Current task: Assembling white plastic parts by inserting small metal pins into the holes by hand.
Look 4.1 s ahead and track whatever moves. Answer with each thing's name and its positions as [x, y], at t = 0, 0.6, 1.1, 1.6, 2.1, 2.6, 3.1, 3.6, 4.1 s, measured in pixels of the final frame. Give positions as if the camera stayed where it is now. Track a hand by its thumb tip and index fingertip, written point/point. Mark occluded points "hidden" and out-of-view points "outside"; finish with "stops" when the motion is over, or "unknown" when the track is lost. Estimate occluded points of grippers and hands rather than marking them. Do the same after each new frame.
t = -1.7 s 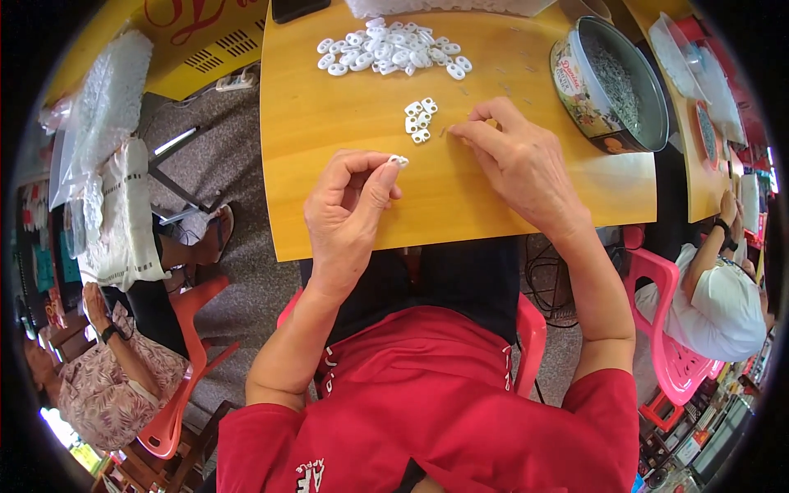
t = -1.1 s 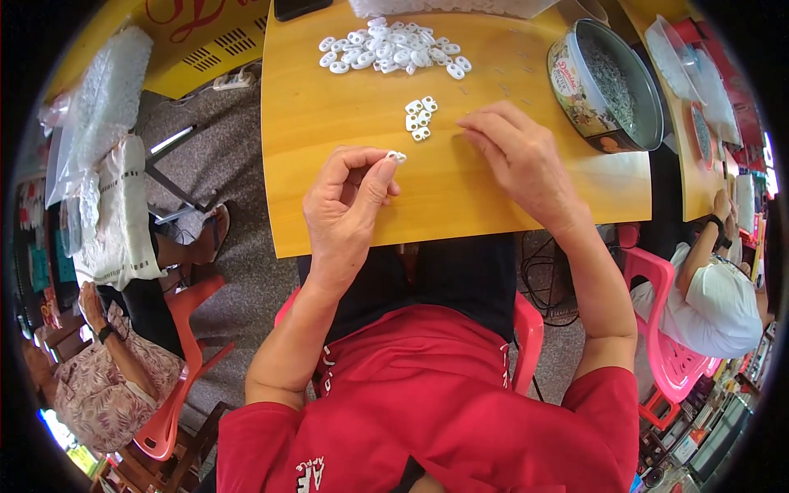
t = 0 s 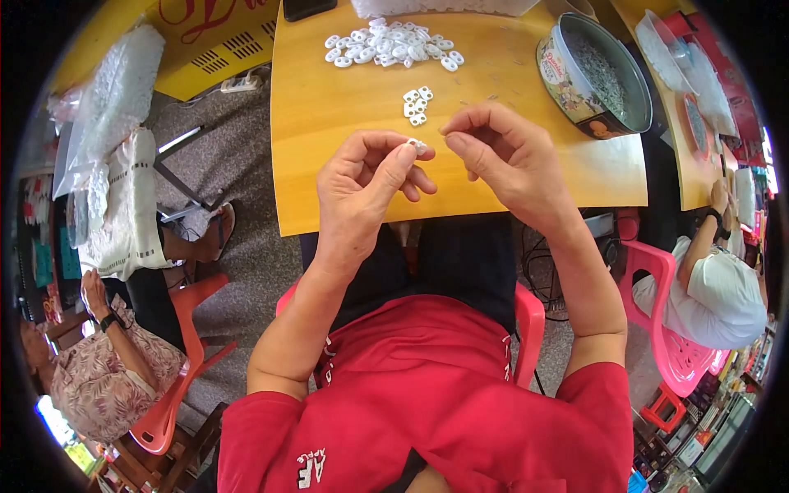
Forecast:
small white two-hole plastic insert: [417, 145] [451, 171] [450, 177] [451, 181] [451, 182] [455, 179] [459, 179] [467, 195] [477, 213]
small metal pin: [441, 134] [460, 170] [462, 182] [463, 183] [464, 183] [465, 183] [469, 180] [476, 197] [483, 218]
left hand: [405, 148]/[410, 142] [445, 181]/[443, 168] [448, 187]/[446, 175] [450, 191]/[449, 179] [450, 189]/[449, 180] [454, 183]/[454, 177] [453, 181]/[457, 181] [465, 199]/[463, 202] [475, 219]/[467, 219]
right hand: [455, 138]/[452, 129] [471, 168]/[459, 140] [473, 177]/[464, 145] unknown

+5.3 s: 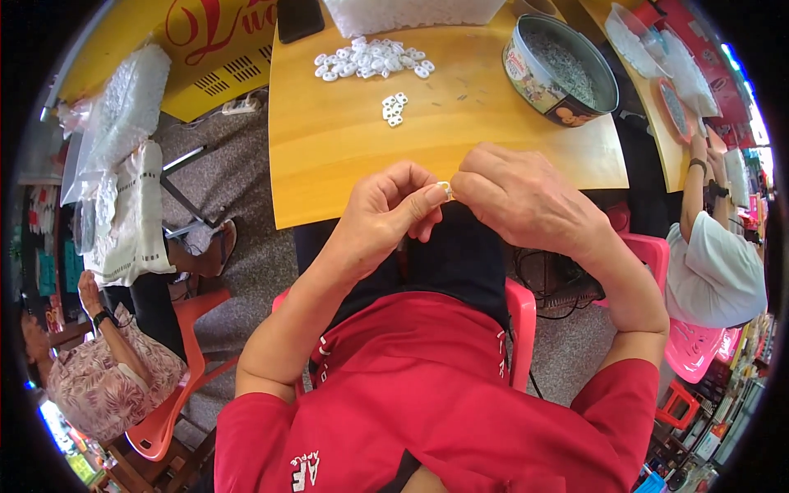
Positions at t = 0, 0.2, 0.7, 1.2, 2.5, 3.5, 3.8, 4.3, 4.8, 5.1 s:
small white two-hole plastic insert: [445, 190] [442, 190] [435, 177] [431, 177] [403, 176] [379, 154] [379, 154] [391, 139] [427, 154] [428, 148]
small metal pin: [451, 192] [448, 191] [443, 180] [440, 180] hidden [388, 154] [388, 154] [400, 138] [436, 157] [437, 148]
white oval plastic shell: [422, 71] [422, 71] [422, 71] [422, 71] [422, 71] [422, 72] [418, 74] [430, 87] [447, 133] [462, 128]
left hand: [442, 186]/[438, 197] [441, 188]/[437, 197] [432, 177]/[430, 184] [429, 175]/[427, 183] [402, 181]/[406, 178] [371, 156]/[377, 156] [371, 156]/[378, 156] [387, 143]/[391, 136] [423, 160]/[425, 150] [421, 154]/[424, 148]
right hand: [473, 198]/[470, 189] [464, 198]/[464, 191] [460, 179]/[458, 184] [463, 186]/[461, 173] [417, 179]/[428, 184] [427, 77]/[432, 72] [428, 79]/[429, 74] [443, 89]/[431, 78] [450, 138]/[441, 121] [471, 133]/[456, 123]

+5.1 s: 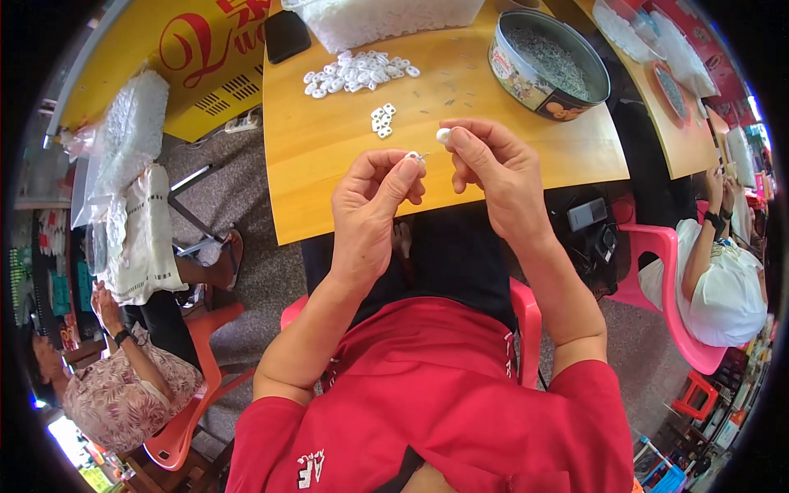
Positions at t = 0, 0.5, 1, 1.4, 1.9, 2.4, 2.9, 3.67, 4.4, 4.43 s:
small white two-hole plastic insert: [414, 158] [415, 152] [413, 156] [408, 155] [408, 164] [404, 171] hidden hidden hidden hidden
white oval plastic shell: [444, 136] [429, 134] [423, 140] [409, 148] [405, 157] [400, 165] [396, 192] [322, 147] hidden hidden
left hand: [406, 164]/[410, 157] [412, 158]/[413, 152] [411, 160]/[411, 158] [405, 161]/[407, 160] [407, 174]/[416, 179] [404, 181]/[410, 187] [404, 201]/[405, 201] [321, 145]/[309, 147] [350, 149]/[342, 149] [355, 150]/[347, 150]
right hand: [455, 138]/[441, 130] [447, 139]/[440, 133] [440, 142]/[437, 138] [427, 150]/[427, 145] [427, 158]/[415, 141] [422, 172]/[410, 153] [416, 195]/[403, 181] [416, 108]/[413, 101] [395, 102]/[400, 97] [397, 106]/[401, 101]

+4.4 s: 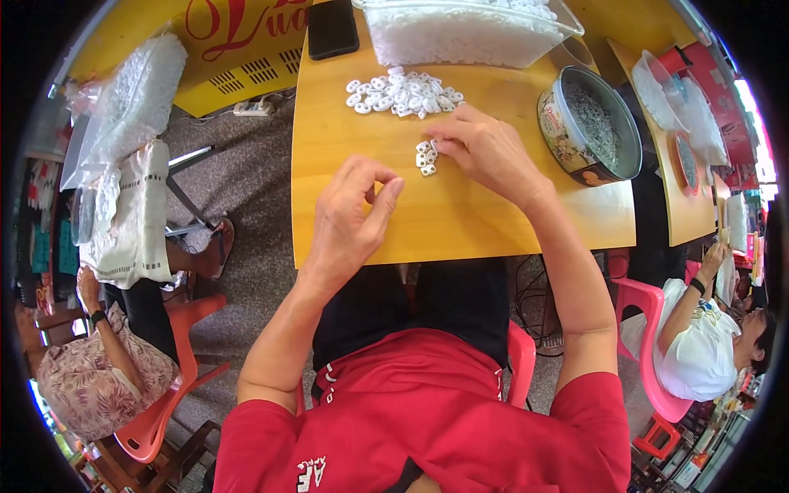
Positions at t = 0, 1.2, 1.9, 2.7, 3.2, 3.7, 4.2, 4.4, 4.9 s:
small white two-hole plastic insert: [434, 145] [465, 211] [458, 205] [435, 186] [456, 200] [466, 218] [470, 225] stops
small metal pin: hidden hidden hidden hidden [468, 197] [472, 217] [474, 221] stops
left hand: [397, 184]/[388, 182] [454, 214]/[453, 206] [449, 216]/[451, 205] [426, 193]/[427, 188] [448, 205]/[449, 200] [459, 222]/[458, 215] [463, 227]/[463, 222] [460, 224]/[459, 220] [461, 230]/[457, 226]
right hand: [442, 141]/[446, 135] [481, 203]/[470, 205] [468, 209]/[466, 196] [476, 155]/[481, 150] [477, 207]/[474, 198] [479, 216]/[475, 183] [489, 220]/[479, 210] [495, 217]/[486, 204] [487, 222]/[476, 212]

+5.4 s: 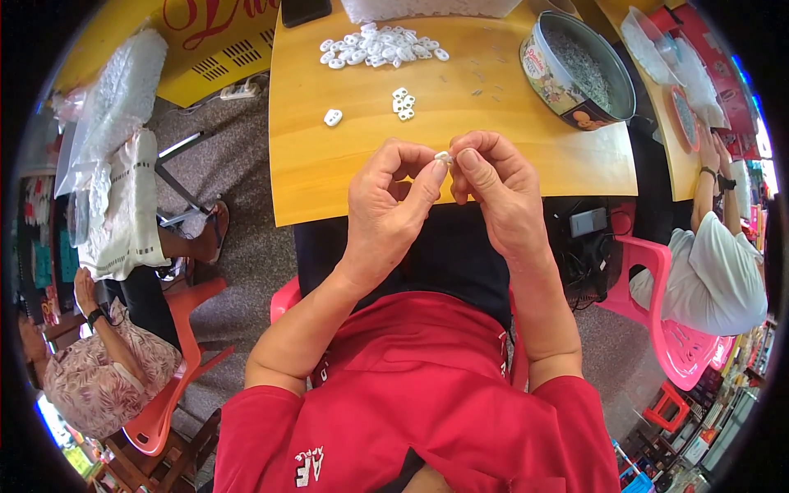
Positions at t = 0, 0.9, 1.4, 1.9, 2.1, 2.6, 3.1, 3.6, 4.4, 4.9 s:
small white two-hole plastic insert: [444, 159] [440, 155] [438, 154] [446, 162] [447, 163] [453, 169] [458, 179] [467, 192] [448, 175] [462, 193]
small metal pin: [451, 160] [448, 155] [450, 154] [456, 160] [458, 166] [464, 172] [468, 181] [475, 195] [457, 176] [470, 195]
left hand: [441, 167]/[435, 167] [442, 161]/[437, 161] [436, 159]/[434, 161] [443, 165]/[441, 165] [445, 168]/[442, 168] [451, 171]/[448, 175] [455, 188]/[451, 198] [463, 199]/[456, 206] [445, 177]/[441, 197] [456, 195]/[447, 211]
right hand: [468, 155]/[456, 147] [462, 154]/[449, 149] [466, 160]/[452, 149] [465, 164]/[465, 159] [469, 169]/[472, 161] [477, 175]/[484, 168] [480, 184]/[488, 180] [482, 199]/[491, 195] [482, 174]/[484, 165] [482, 200]/[489, 196]

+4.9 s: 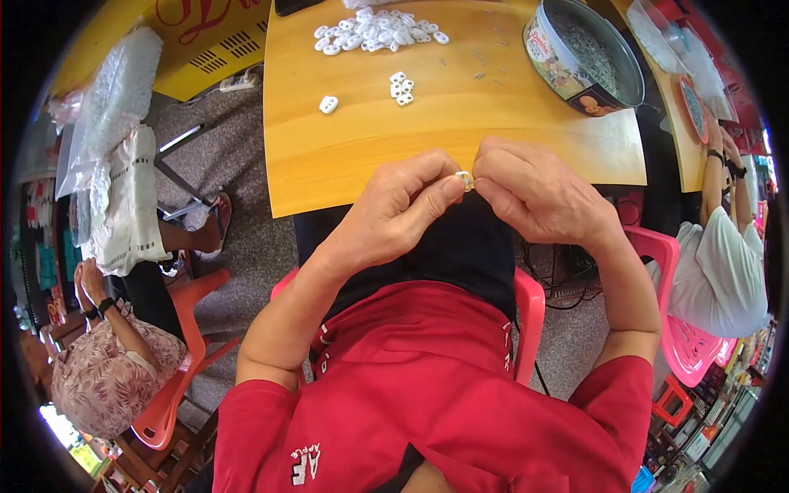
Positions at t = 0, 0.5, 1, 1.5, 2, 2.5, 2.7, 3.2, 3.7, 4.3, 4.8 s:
small white two-hole plastic insert: [464, 180] [463, 180] [454, 170] [465, 180] [453, 168] [405, 151] [413, 156] [407, 146] [418, 142] [408, 128] [397, 129]
small metal pin: [472, 181] [469, 177] [465, 173] [473, 181] [443, 164] [414, 149] [420, 154] [418, 143] [425, 143] [418, 129] [408, 131]
left hand: [457, 182]/[448, 199] [457, 187]/[446, 194] [451, 171]/[446, 195] [462, 181]/[455, 203] [446, 173]/[444, 183] [404, 158]/[407, 164] [409, 166]/[407, 172] [403, 146]/[407, 160] [416, 148]/[408, 156] [405, 132]/[406, 131] [392, 132]/[393, 130]
right hand: [485, 187]/[492, 182] [476, 188]/[487, 199] [480, 180]/[484, 171] [479, 188]/[487, 185] [464, 175]/[469, 177] [425, 154]/[431, 151] [430, 157]/[435, 153] [438, 155]/[439, 147] [435, 149]/[440, 141] [456, 70]/[460, 71] [450, 40]/[458, 33]

